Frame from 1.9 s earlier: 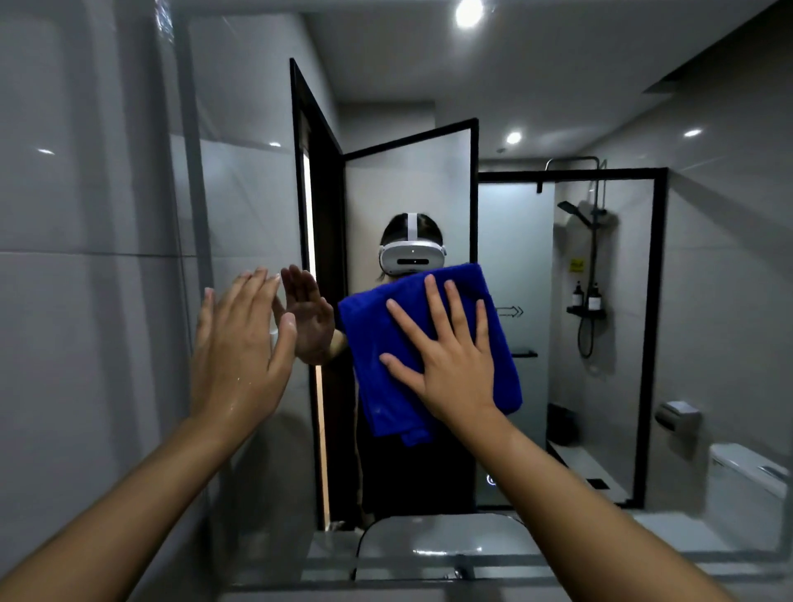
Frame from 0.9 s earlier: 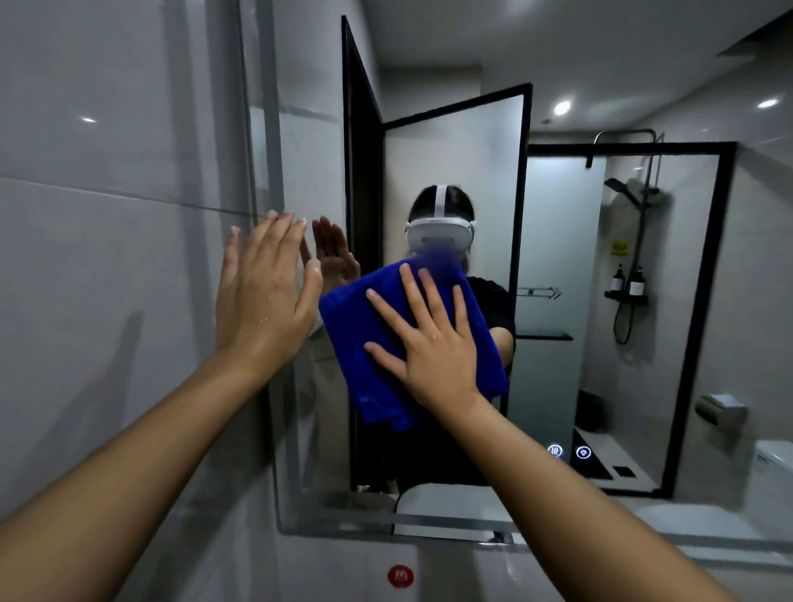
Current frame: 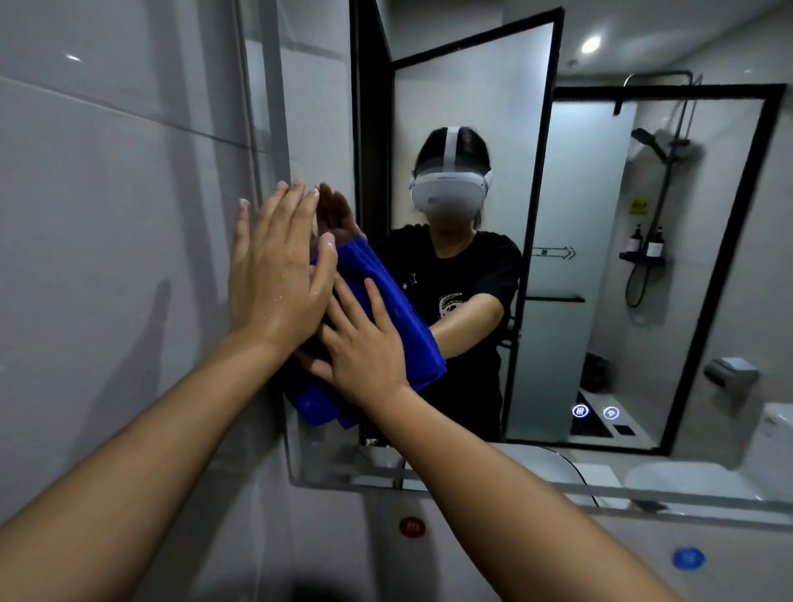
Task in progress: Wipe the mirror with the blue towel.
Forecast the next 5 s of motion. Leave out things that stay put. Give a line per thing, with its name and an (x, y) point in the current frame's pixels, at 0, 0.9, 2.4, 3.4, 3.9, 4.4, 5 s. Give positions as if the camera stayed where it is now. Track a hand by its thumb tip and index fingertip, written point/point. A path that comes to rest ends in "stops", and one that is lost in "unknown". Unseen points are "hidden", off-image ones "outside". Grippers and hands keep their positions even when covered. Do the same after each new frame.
blue towel: (362, 333) (421, 386) outside outside outside outside (719, 468)
left hand: (323, 230)/(306, 184) (347, 270)/(329, 227) (676, 362)/(644, 316) (756, 405)/(731, 356) (751, 414)/(722, 363) (718, 421)/(685, 371) (573, 438)/(540, 389)
right hand: (303, 347)/(308, 290) (386, 405)/(369, 354) (739, 412)/(743, 358) outside outside outside/(789, 459) (674, 492)/(651, 450)

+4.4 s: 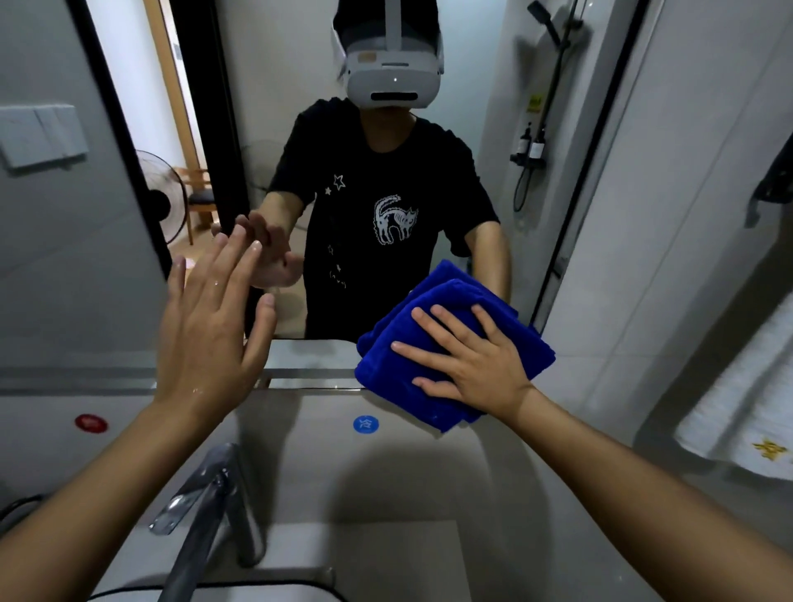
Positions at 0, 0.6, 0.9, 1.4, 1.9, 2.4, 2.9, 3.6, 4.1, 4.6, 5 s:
blue towel: (452, 346) (307, 344) (228, 341) (79, 347) outside outside outside outside outside outside outside
left hand: (266, 293)/(250, 240) (68, 316)/(49, 263) outside outside outside outside outside outside outside outside outside
right hand: (415, 370)/(397, 330) (291, 369)/(260, 330) (229, 369)/(187, 330) (99, 374)/(45, 336) outside outside outside outside outside outside outside

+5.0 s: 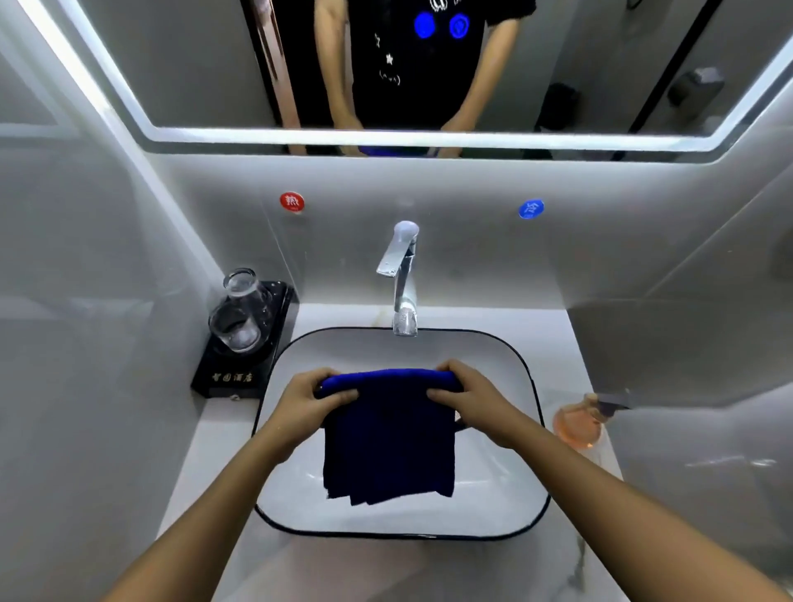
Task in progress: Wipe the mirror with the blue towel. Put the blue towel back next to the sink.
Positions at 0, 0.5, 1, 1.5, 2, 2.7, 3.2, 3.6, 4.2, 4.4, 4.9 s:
blue towel: (389, 434) (402, 428) (424, 426) stops
orange spray bottle: (582, 421) (582, 421) (582, 421) (582, 421) (582, 421) (592, 418) (722, 323) outside hidden hidden hidden
left hand: (354, 393)/(355, 388) (371, 388)/(371, 380) (462, 396)/(447, 370) (601, 456)/(587, 427) (611, 453)/(578, 429) (625, 443)/(606, 409) (770, 377)/(716, 323) outside unknown
right hand: (431, 391)/(433, 384) (440, 390)/(434, 380) (496, 363)/(490, 346) (659, 387)/(663, 366) (639, 420)/(633, 399) (598, 420)/(592, 408) (746, 326)/(733, 306) outside unknown

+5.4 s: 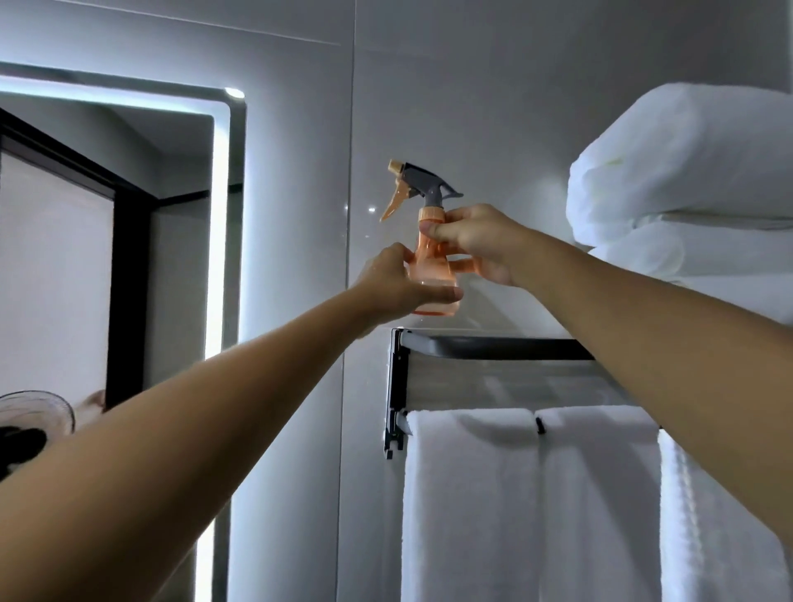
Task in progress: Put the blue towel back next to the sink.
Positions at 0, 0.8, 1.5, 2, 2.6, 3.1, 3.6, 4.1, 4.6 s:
orange spray bottle: (430, 248) (445, 278) (445, 284) (449, 301) hidden hidden hidden hidden hidden
left hand: (457, 288)/(423, 260) (472, 309)/(434, 286) (468, 306)/(431, 289) (364, 361)/(342, 324) outside outside outside outside outside
right hand: (420, 227)/(421, 231) (431, 263)/(434, 259) (431, 260)/(448, 261) (390, 261)/(398, 246) outside outside outside outside outside

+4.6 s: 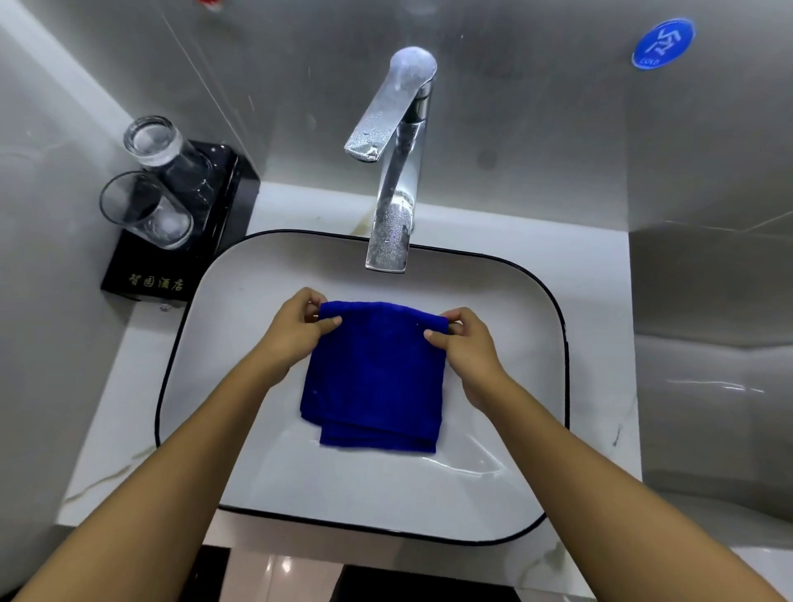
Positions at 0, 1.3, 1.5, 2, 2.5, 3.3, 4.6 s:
blue towel: (375, 375) (377, 404) (379, 404) (379, 407) (376, 417) (608, 280) (560, 255)
left hand: (335, 316)/(330, 310) (373, 384)/(367, 357) (373, 393)/(367, 364) (360, 397)/(345, 346) (341, 418)/(339, 385) (579, 271)/(561, 245) (532, 240)/(509, 222)
right hand: (431, 331)/(435, 321) (386, 387)/(391, 353) (388, 397)/(395, 359) (397, 396)/(413, 355) (422, 428)/(432, 399) (680, 282)/(679, 257) (608, 250)/(624, 235)

